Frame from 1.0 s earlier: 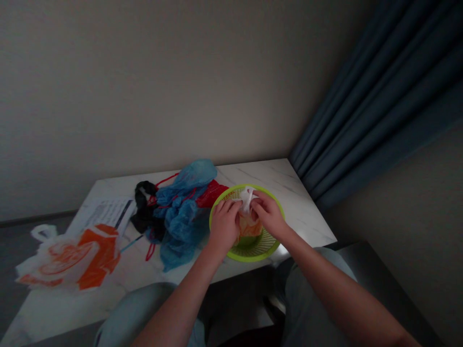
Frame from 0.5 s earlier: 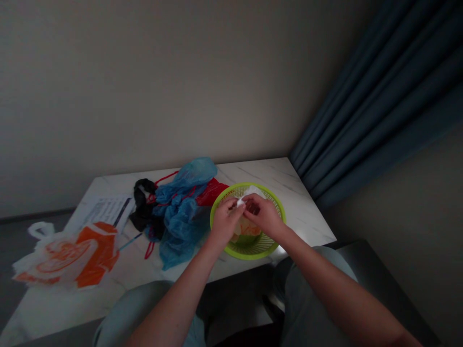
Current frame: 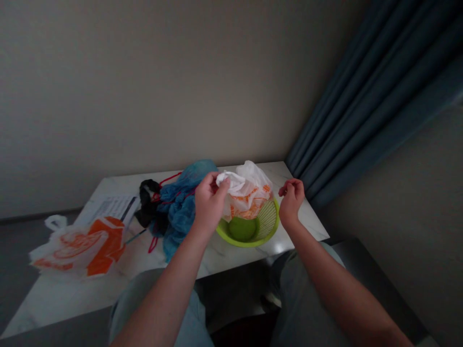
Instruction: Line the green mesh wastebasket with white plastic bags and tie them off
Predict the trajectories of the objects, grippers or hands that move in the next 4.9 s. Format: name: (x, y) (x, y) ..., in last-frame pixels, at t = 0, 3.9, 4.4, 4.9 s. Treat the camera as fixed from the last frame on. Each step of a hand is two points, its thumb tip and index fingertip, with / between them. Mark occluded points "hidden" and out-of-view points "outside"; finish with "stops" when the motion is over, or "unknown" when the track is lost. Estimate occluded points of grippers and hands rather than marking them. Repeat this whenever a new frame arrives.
white plastic bag with orange lettering: (247, 193) (114, 341) (84, 301) (210, 226)
right hand: (289, 185)/(289, 185) (212, 258)/(210, 266) (235, 224)/(223, 229) unknown

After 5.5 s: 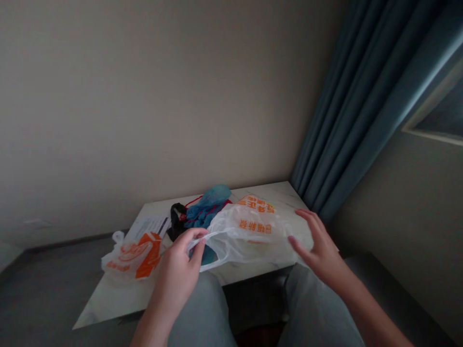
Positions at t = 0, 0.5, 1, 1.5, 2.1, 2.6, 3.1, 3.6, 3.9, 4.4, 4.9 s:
white plastic bag with orange lettering: (250, 229) (247, 227) (257, 228) (256, 234) (260, 225) (262, 223) (258, 225) (257, 223) (258, 223) (258, 220) (259, 224)
left hand: (204, 240)/(205, 235) (226, 238)/(210, 216) (239, 217)/(246, 211) unknown
right hand: (294, 239)/(293, 215) (278, 230)/(267, 219) (272, 215)/(267, 208) (264, 215)/(261, 215) (269, 202)/(273, 208) (266, 203)/(268, 208) (265, 202)/(267, 207) (272, 217)/(273, 217) (277, 200)/(277, 204) (281, 231)/(279, 219) (287, 245)/(285, 245)

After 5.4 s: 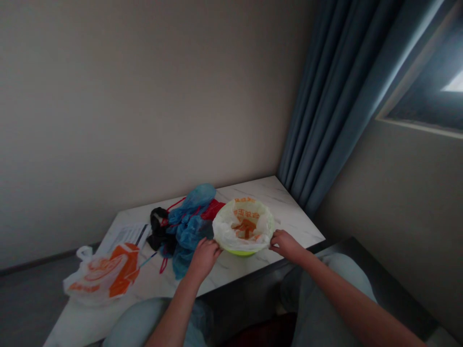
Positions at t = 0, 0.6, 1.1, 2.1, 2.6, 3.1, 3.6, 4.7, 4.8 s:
right hand: (270, 249)/(271, 250) (273, 239)/(270, 241) (284, 211)/(281, 211) (265, 209)/(260, 213) (265, 212)/(264, 210) (266, 208)/(265, 203) (282, 207)/(279, 207) (274, 227)/(274, 227) (275, 227)/(274, 224)

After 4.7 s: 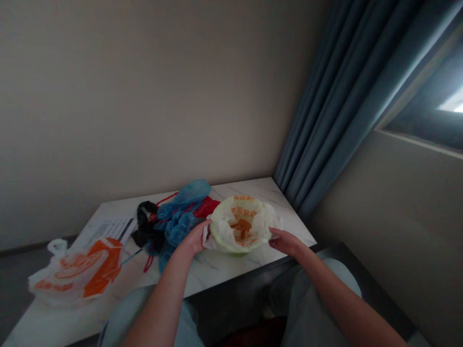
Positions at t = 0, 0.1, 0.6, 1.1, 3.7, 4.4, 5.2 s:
white plastic bag with orange lettering: (242, 225) (242, 224) (243, 226) (242, 225) (237, 231) (237, 233) (240, 237)
green mesh wastebasket: (240, 227) (240, 227) (240, 227) (240, 227) (234, 232) (235, 235) (239, 236)
right hand: (268, 230)/(268, 229) (269, 229)/(269, 226) (272, 224)/(273, 225) (260, 218)/(262, 219) (256, 208)/(254, 209) (263, 210)/(263, 212) (272, 213)/(271, 217)

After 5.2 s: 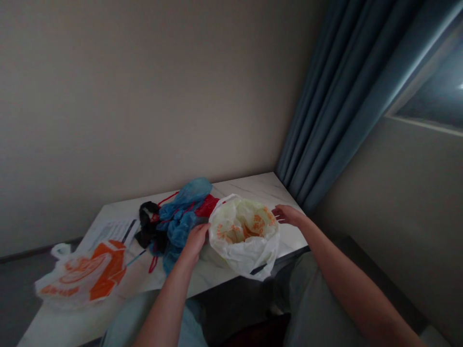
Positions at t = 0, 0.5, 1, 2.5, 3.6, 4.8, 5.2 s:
white plastic bag with orange lettering: (245, 235) (243, 236) (241, 237) (249, 225) (243, 216) (249, 230) (245, 229)
left hand: (212, 223)/(212, 225) (217, 233)/(214, 233) (214, 233)/(209, 233) (216, 220)/(216, 226) (194, 209)/(191, 202) (236, 223)/(242, 217) (232, 217)/(226, 205)

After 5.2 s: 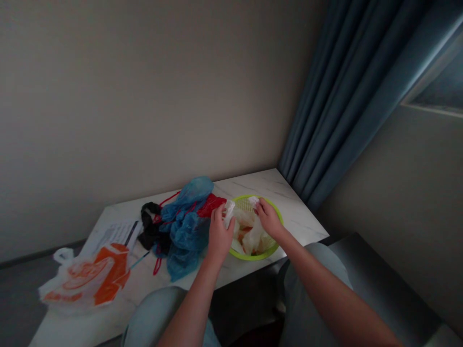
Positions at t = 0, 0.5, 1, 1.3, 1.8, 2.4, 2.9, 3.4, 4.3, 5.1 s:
white plastic bag with orange lettering: (250, 230) (250, 231) (248, 236) (247, 235) (249, 235) (249, 234) (249, 233) (246, 222) (259, 223) (249, 221)
left hand: (235, 218)/(228, 205) (251, 230)/(255, 221) (243, 225)/(247, 218) (240, 219)/(239, 213) (248, 226)/(245, 217) (239, 220)/(241, 214) (246, 224)/(248, 225) (221, 212)/(221, 211) (243, 224)/(241, 221) (238, 223)/(237, 215)
right hand: (256, 204)/(254, 208) (245, 214)/(240, 211) (243, 223)/(237, 224) (245, 219)/(248, 230) (245, 215)/(245, 215) (256, 224)/(252, 226) (250, 227)/(248, 227) (268, 213)/(267, 221) (282, 203)/(279, 210) (272, 206)/(274, 205)

